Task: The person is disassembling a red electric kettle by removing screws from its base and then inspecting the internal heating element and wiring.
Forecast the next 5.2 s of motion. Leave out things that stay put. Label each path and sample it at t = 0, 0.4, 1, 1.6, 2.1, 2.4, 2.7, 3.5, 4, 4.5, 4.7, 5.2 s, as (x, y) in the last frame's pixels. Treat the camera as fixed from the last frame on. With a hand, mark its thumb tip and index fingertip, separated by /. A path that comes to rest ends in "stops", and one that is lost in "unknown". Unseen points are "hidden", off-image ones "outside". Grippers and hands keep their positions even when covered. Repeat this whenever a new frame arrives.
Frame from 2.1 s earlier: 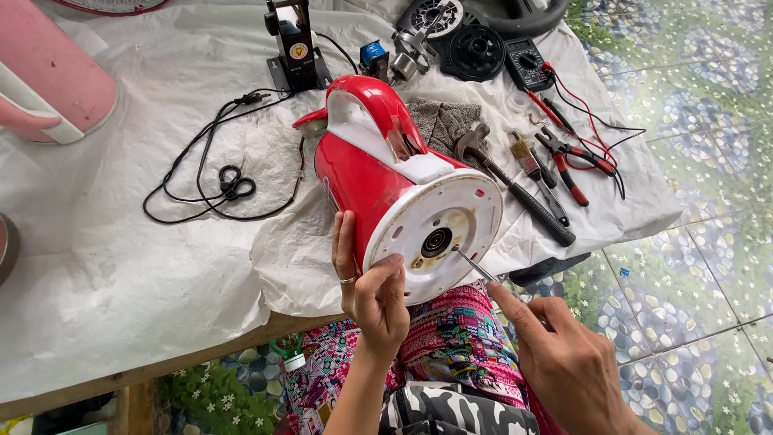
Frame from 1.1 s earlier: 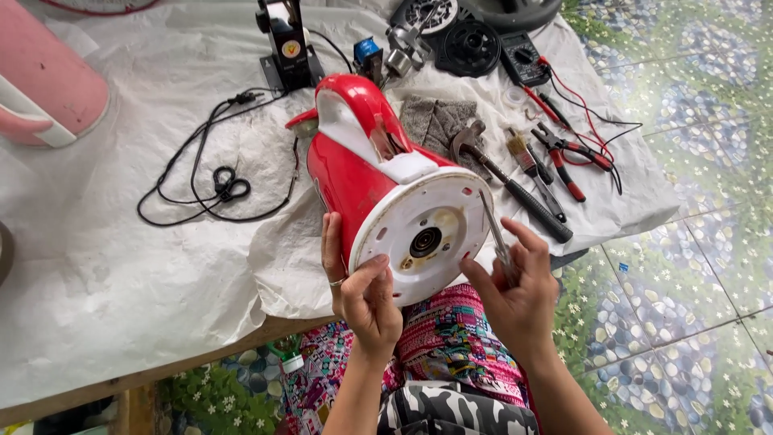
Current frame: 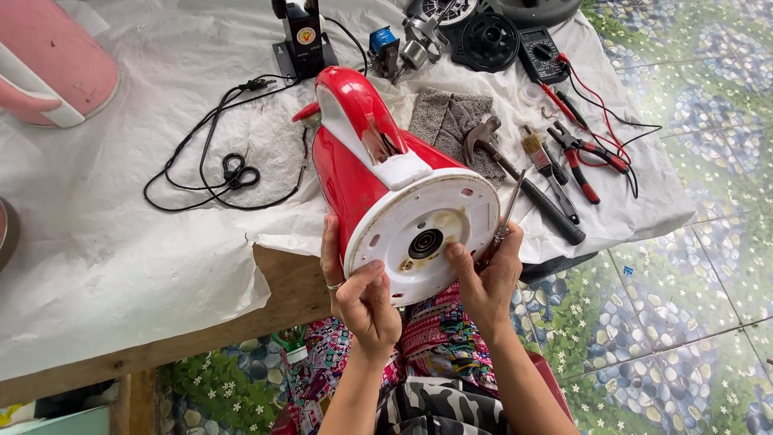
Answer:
red electric kettle: (386, 184) (387, 186) (391, 183) (394, 186) (443, 199) (451, 195) stops
metal screwdriver: (504, 224) (535, 236) (487, 283) (489, 272) (522, 304) (518, 294) (524, 285) (507, 288) (517, 282) (513, 293) (516, 279) (513, 291)
left hand: (374, 276)/(378, 265) (380, 278)/(384, 267) (384, 276)/(386, 264) (408, 279)/(410, 267) (489, 298)/(477, 289) (502, 283)/(481, 254) (485, 274)/(480, 252) stops
right hand: (457, 246)/(487, 224) (522, 257)/(525, 230) (494, 309)/(497, 278) (509, 312)/(498, 277) (526, 316)/(521, 303) (523, 311)/(522, 298) (536, 299)/(529, 286) (524, 298)/(502, 291) (527, 293)/(522, 287) (507, 308)/(512, 292) (527, 295)/(521, 288) (509, 313)/(516, 299)

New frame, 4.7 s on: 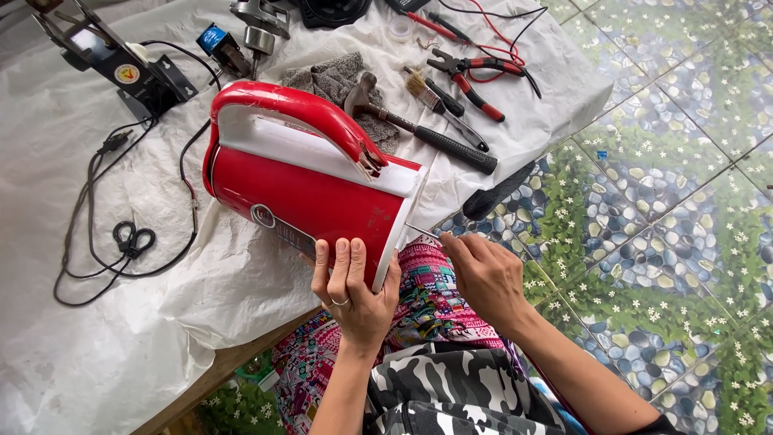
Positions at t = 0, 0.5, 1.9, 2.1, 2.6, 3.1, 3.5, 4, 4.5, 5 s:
left hand: (390, 251)/(359, 240) (390, 249)/(358, 238) (389, 248)/(359, 235) (387, 248)/(359, 234) (390, 248)/(358, 235) (388, 249)/(358, 235) (387, 249)/(357, 235) (387, 248)/(357, 233) (385, 247)/(358, 235) (386, 246)/(364, 222)
right hand: (449, 249)/(443, 244) (437, 273)/(444, 255) (448, 252)/(445, 248) (452, 246)/(445, 243) (440, 261)/(440, 245) (444, 240)/(432, 236) (448, 239)/(429, 242) (471, 236)/(449, 221) (452, 240)/(435, 235) (453, 244)/(443, 234)

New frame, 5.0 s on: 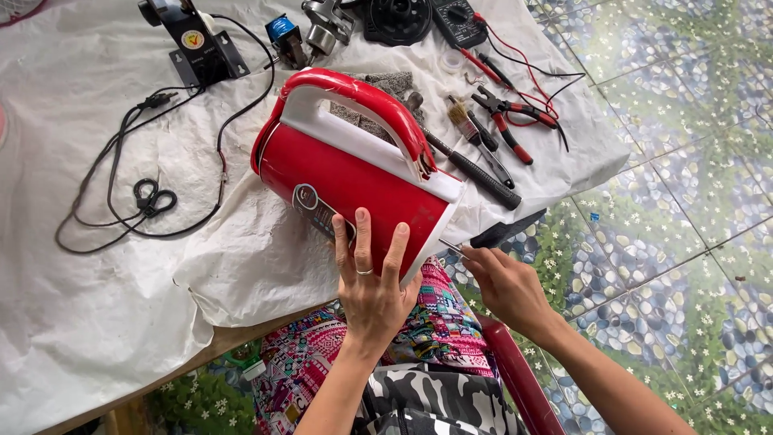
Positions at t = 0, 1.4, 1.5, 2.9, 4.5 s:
red electric kettle: (355, 179) (273, 138) (275, 143) (383, 180) (342, 172)
metal screwdriver: (460, 251) (389, 157) (396, 167) hidden (443, 155)
left hand: (412, 254)/(405, 225) (204, 195)/(191, 151) (202, 210)/(195, 163) (339, 330)/(254, 215) (292, 282)/(274, 248)
right hand: (469, 265)/(461, 254) (368, 201)/(375, 142) (373, 209)/(382, 152) (429, 287)/(445, 263) (398, 218)/(424, 187)

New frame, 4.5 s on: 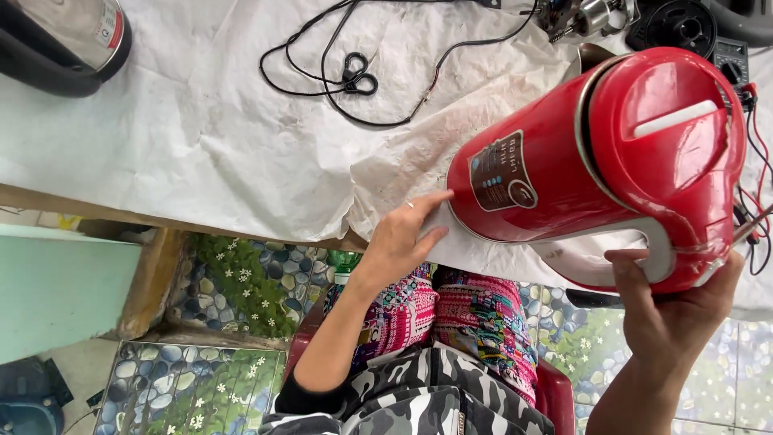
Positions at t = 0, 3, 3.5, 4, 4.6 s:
red electric kettle: (592, 169) (592, 188) (604, 198) (592, 212) (562, 254)
metal screwdriver: (749, 225) (698, 254) (702, 272) (670, 296) hidden
right hand: (620, 247)/(686, 239) (617, 280)/(651, 270) (621, 297)/(656, 282) (583, 314)/(626, 314) (533, 363)/(562, 365)

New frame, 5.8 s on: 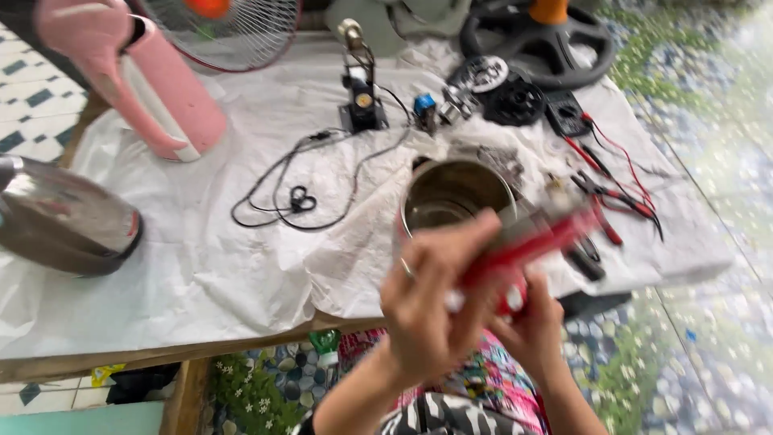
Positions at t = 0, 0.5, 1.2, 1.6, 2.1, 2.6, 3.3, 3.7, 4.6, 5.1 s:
red electric kettle: (461, 230) (467, 194) (434, 142) (434, 135) (428, 140) (422, 138) (454, 177) (460, 209) (438, 224) (428, 246)
metal screwdriver: hidden (503, 292) (478, 145) (502, 180) (483, 174) (489, 178) (549, 212) (522, 291) (446, 332) (405, 354)
left hand: (497, 266)/(487, 225) (442, 119)/(444, 117) (474, 193)/(453, 148) (471, 161)/(460, 142) (468, 140)/(458, 132) (460, 152)/(467, 143) (484, 231)/(500, 203) (507, 282)/(508, 264) (417, 283)/(438, 270) (347, 288)/(379, 283)
right hand: (493, 312)/(518, 307) (466, 309)/(474, 280) (460, 158)/(460, 140) (506, 201)/(490, 180) (458, 186)/(472, 168) (474, 197)/(485, 177) (500, 232)/(530, 212) (487, 294)/(515, 285) (416, 317)/(446, 311) (410, 352)/(417, 332)

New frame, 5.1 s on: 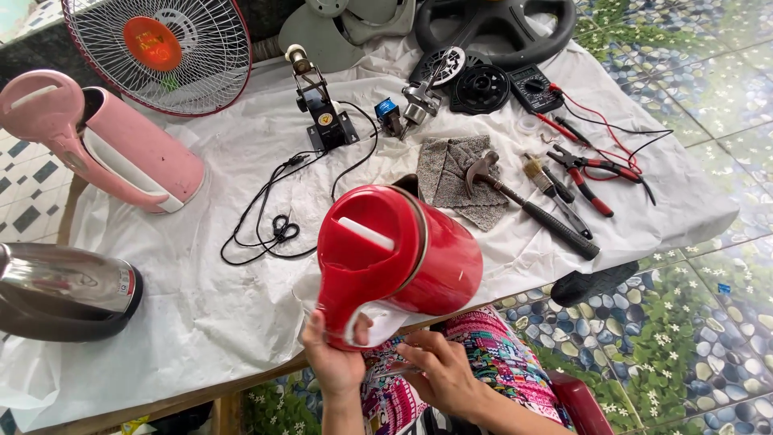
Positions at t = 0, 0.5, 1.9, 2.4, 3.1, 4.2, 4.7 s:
red electric kettle: (396, 256) (381, 269) (399, 269) (400, 273) (393, 294) (401, 228) (403, 229)
metal screwdriver: (393, 367) (484, 278) (507, 286) (507, 287) (497, 292) (495, 230) (492, 231)
left hand: (320, 313)/(353, 301) (263, 301)/(293, 296) (320, 323)/(296, 291) (311, 317)/(309, 302) (331, 351)/(309, 300) (364, 306)/(319, 245) (366, 314)/(327, 246)
right hand: (400, 363)/(401, 344) (460, 301)/(474, 255) (465, 315)/(492, 257) (470, 308)/(487, 261) (468, 313)/(471, 275) (465, 236)/(470, 221) (464, 237)/(469, 223)

